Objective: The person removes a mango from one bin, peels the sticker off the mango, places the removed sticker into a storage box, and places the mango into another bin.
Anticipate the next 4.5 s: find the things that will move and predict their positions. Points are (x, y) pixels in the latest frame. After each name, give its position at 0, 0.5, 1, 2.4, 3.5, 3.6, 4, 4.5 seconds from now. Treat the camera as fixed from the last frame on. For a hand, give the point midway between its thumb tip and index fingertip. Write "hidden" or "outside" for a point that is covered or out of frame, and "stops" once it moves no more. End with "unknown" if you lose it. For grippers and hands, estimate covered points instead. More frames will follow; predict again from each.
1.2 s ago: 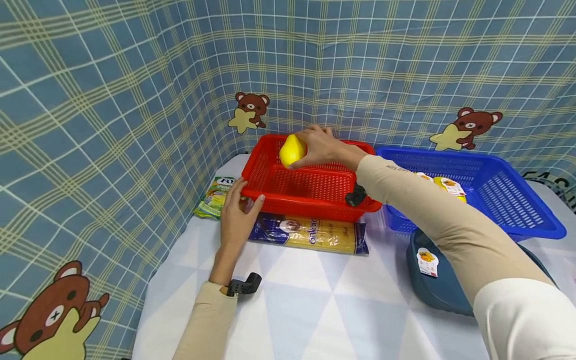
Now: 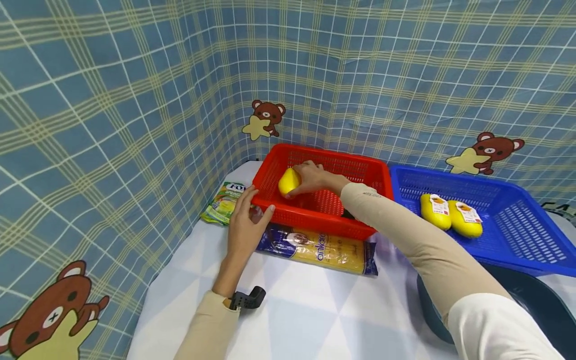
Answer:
right hand: (286, 181) (283, 178) (291, 169) (357, 193) (414, 214) (419, 216) (444, 224) (477, 235)

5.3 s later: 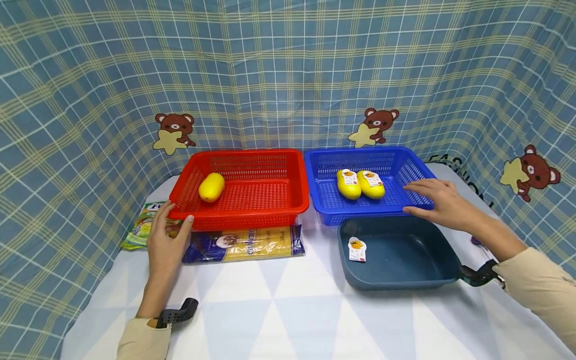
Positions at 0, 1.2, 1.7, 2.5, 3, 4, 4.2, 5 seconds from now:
yellow mango: (348, 184) (348, 184) (348, 184) (348, 184) (348, 186) (349, 174) (348, 172) (334, 186)
white mango label sticker: (349, 177) (349, 177) (349, 177) (349, 177) (350, 178) (349, 167) (349, 164) (334, 176)
left hand: (178, 209) (250, 183) (327, 161) (353, 161) (349, 177) (350, 173) (348, 171) (334, 184)
right hand: (403, 200) (439, 197) stops

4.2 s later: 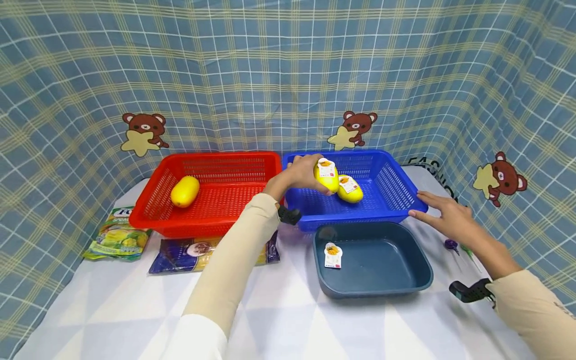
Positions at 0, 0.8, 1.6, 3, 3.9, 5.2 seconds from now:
yellow mango: (326, 176) (309, 194) (284, 237) (268, 284) stops
white mango label sticker: (327, 168) (308, 183) (283, 227) (268, 274) stops
left hand: (325, 176) (308, 191) (284, 235) (267, 283) stops
right hand: (412, 204) (413, 203) (413, 203) (413, 203) (364, 216) (275, 261)

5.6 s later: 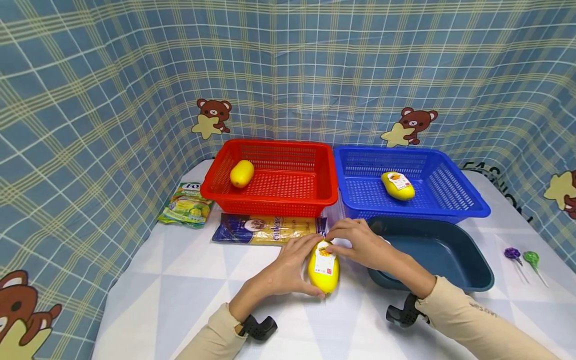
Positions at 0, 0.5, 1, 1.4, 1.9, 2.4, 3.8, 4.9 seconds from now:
white mango label sticker: (325, 259) (328, 259) (342, 251) (385, 243) (404, 253) stops
right hand: (324, 249) (331, 248) (352, 244) (391, 237) (407, 246) (400, 246) (376, 237) (327, 260)

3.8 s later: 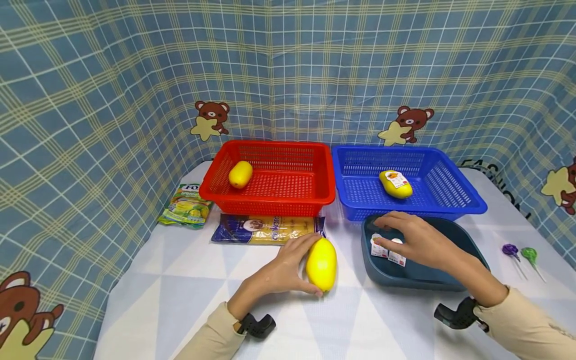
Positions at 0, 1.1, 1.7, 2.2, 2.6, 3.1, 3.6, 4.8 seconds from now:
yellow mango: (321, 265) (321, 264) (320, 264) (320, 263) (320, 263) (320, 263) (326, 240) (295, 170)
left hand: (318, 265) (317, 264) (317, 263) (310, 250) (251, 197) (207, 185) (209, 189) (209, 189)
right hand: (372, 235) (325, 259) (318, 264) (318, 264) (319, 264) (319, 265) (326, 243) (295, 172)

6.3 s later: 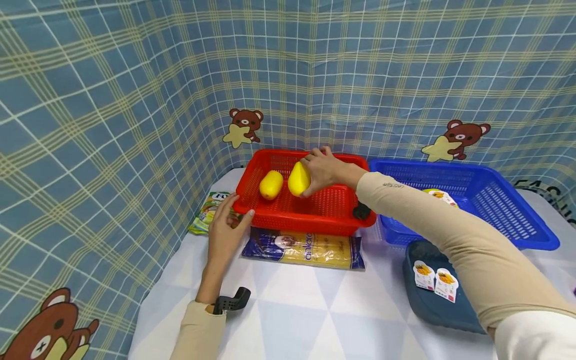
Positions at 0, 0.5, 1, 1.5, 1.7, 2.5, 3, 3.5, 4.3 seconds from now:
right hand: (297, 179) (293, 187) (289, 186) (290, 183) (293, 180) (337, 182) (385, 198) (429, 211) (478, 226)

